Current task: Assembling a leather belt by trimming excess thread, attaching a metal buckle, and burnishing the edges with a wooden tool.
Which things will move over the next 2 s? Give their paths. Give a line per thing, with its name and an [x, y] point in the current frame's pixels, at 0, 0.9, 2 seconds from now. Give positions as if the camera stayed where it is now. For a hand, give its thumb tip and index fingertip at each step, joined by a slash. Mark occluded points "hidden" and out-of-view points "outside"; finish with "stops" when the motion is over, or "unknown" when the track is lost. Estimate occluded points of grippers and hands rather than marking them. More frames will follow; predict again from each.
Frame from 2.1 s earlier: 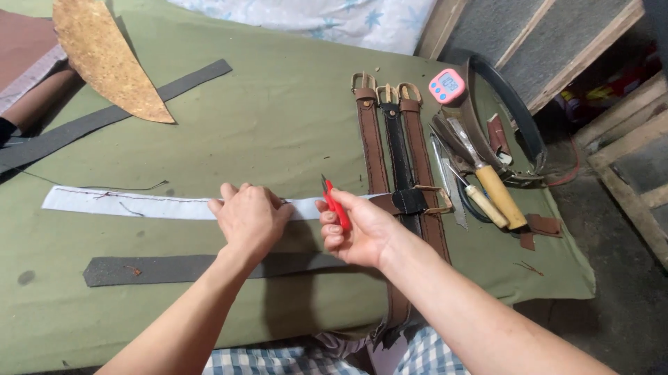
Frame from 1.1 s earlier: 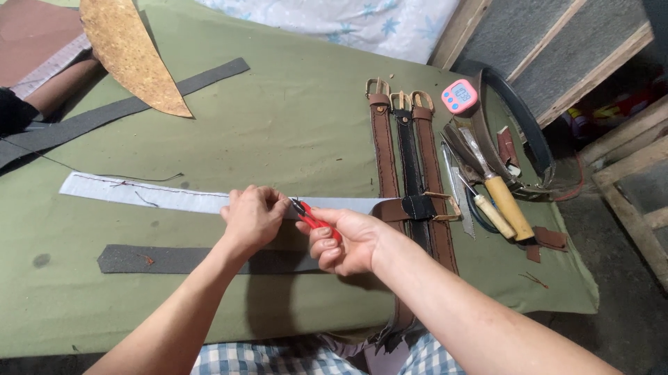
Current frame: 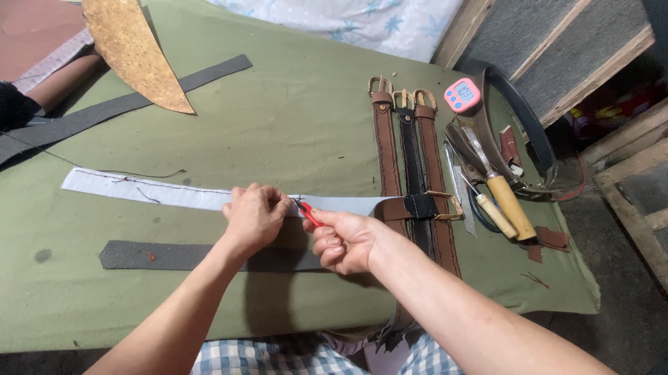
red thread snips: [310, 215] [469, 170] hidden
black leather belt with large buckle: [324, 204] [310, 206] [303, 206]
left hand: [288, 204]/[282, 207] [58, 324]/[38, 290] [145, 201]/[145, 192]
right hand: [311, 210]/[309, 224] [470, 178]/[461, 183] [412, 218]/[418, 207]

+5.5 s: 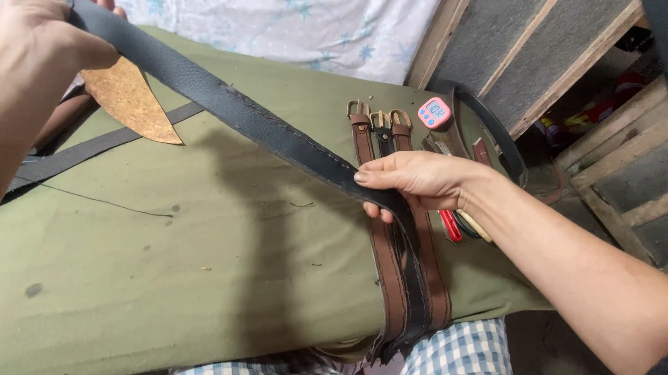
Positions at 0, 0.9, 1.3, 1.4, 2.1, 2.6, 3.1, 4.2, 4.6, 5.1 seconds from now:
black leather belt with large buckle: [256, 123] [259, 196] [260, 224] [260, 223] [259, 224] [254, 223] [256, 222] [260, 208] [262, 204] [271, 207]
left hand: [81, 24]/outside [99, 181]/[105, 183] [129, 216]/[114, 221] [130, 218]/[115, 221] [117, 205]/[114, 208] [111, 202]/[105, 200] [94, 197]/[95, 199] [231, 165]/[232, 134] [225, 166]/[227, 134] [223, 165]/[226, 136]
right hand: [357, 180]/[361, 191] [414, 183]/[419, 191] [415, 211]/[409, 207] [420, 209]/[412, 205] [352, 237]/[349, 204] [345, 247]/[344, 212] [345, 246]/[344, 212] [250, 160]/[254, 158] [267, 159]/[269, 163] [272, 165]/[274, 166]

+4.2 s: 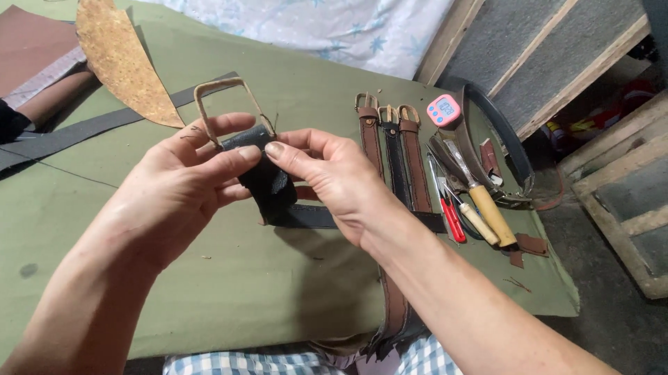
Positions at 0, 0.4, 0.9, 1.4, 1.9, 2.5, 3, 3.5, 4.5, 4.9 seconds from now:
black leather belt with large buckle: [277, 200] [279, 196] [287, 199] [282, 204] [286, 202] [286, 197] [317, 193] [368, 194] [336, 204] [317, 217]
left hand: [251, 154]/[251, 121] [245, 154]/[246, 120] [242, 153]/[244, 122] [238, 148]/[236, 128] [245, 145]/[241, 126] [263, 147]/[253, 128] [303, 137]/[308, 148] [365, 173]/[368, 156] [330, 173]/[327, 174] [307, 181]/[301, 169]
right hand: [270, 149]/[273, 147] [287, 148]/[288, 153] [290, 156]/[291, 156] [287, 157]/[287, 163] [292, 157]/[299, 162] [297, 147]/[296, 157] [351, 143]/[329, 155] [373, 177]/[373, 168] [344, 178]/[355, 165] [322, 177]/[330, 179]

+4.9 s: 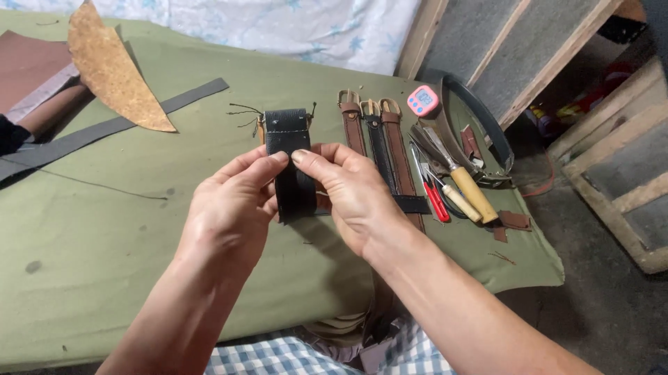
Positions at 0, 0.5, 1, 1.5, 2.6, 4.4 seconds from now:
black leather belt with large buckle: [294, 193] [287, 190] [285, 185] [286, 182] [282, 184] [344, 116]
left hand: [282, 158]/[277, 150] [282, 158]/[275, 151] [273, 152]/[267, 159] [284, 157]/[276, 159] [273, 165]/[269, 167] outside
right hand: [297, 155]/[305, 158] [283, 149]/[294, 162] [283, 144]/[292, 158] [286, 142]/[291, 152] [277, 151]/[279, 157] [433, 159]/[426, 209]

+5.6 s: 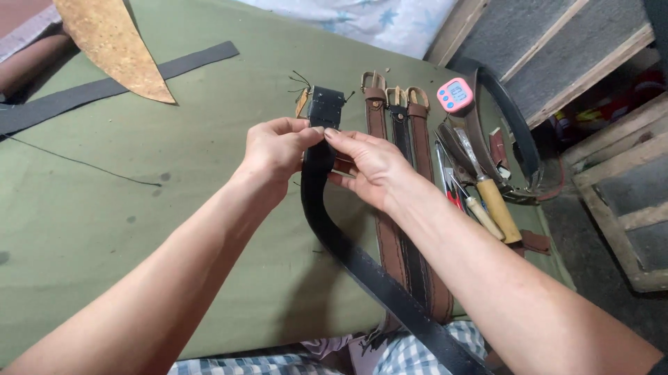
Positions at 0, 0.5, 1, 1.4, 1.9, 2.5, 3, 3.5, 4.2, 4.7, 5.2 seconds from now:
black leather belt with large buckle: [334, 242] [338, 224] [328, 216] [341, 243] [427, 226] [343, 263] [328, 253] [322, 253] [340, 259] [341, 254] [353, 259]
curved tan wooden board: [107, 47] [107, 47] [139, 44] [63, 17] [273, 114] [304, 198] stops
left hand: [323, 131]/[316, 129] [145, 55]/[128, 73] [112, 105]/[111, 92] [47, 74]/[44, 74] [168, 180]/[165, 180] [265, 132]/[300, 165] [295, 127]/[300, 131] [288, 134]/[283, 132] [330, 206]/[319, 215] [340, 268]/[347, 261] [349, 281]/[357, 270]
right hand: [324, 129]/[330, 133] [366, 122]/[378, 121] [363, 131]/[377, 134] [380, 134]/[392, 132] [456, 84]/[463, 81] [315, 148]/[319, 149] [315, 168]/[321, 167] [312, 173]/[319, 175] stops

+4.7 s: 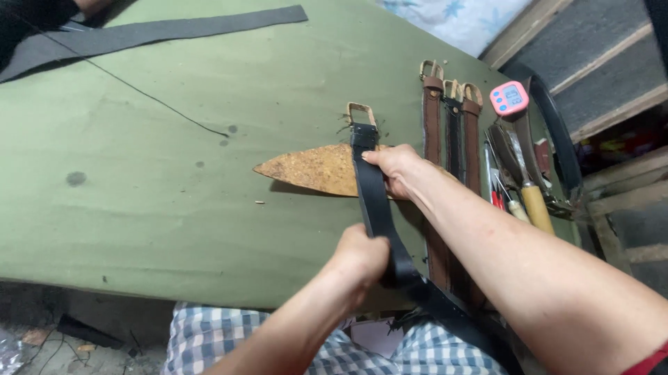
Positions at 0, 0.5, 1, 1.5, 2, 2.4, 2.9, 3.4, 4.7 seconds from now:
black leather belt with large buckle: [383, 231] [396, 238] [409, 246] [390, 241] [386, 260] [381, 252] [382, 254] [383, 256] [385, 260]
left hand: [392, 242]/[394, 238] [400, 255]/[406, 247] [433, 269]/[426, 256] [425, 275]/[413, 261] [364, 167]/[364, 160] [369, 174]/[360, 164] [361, 170]/[355, 161] [357, 169]/[353, 159] [362, 178]/[363, 174]
right hand: [359, 153]/[367, 156] [361, 152]/[366, 152] [366, 161]/[373, 161] [369, 158]/[379, 158] [367, 155]/[376, 158] [367, 157]/[375, 159] [371, 162]/[370, 163] [381, 177]/[377, 172] [519, 204]/[512, 204]

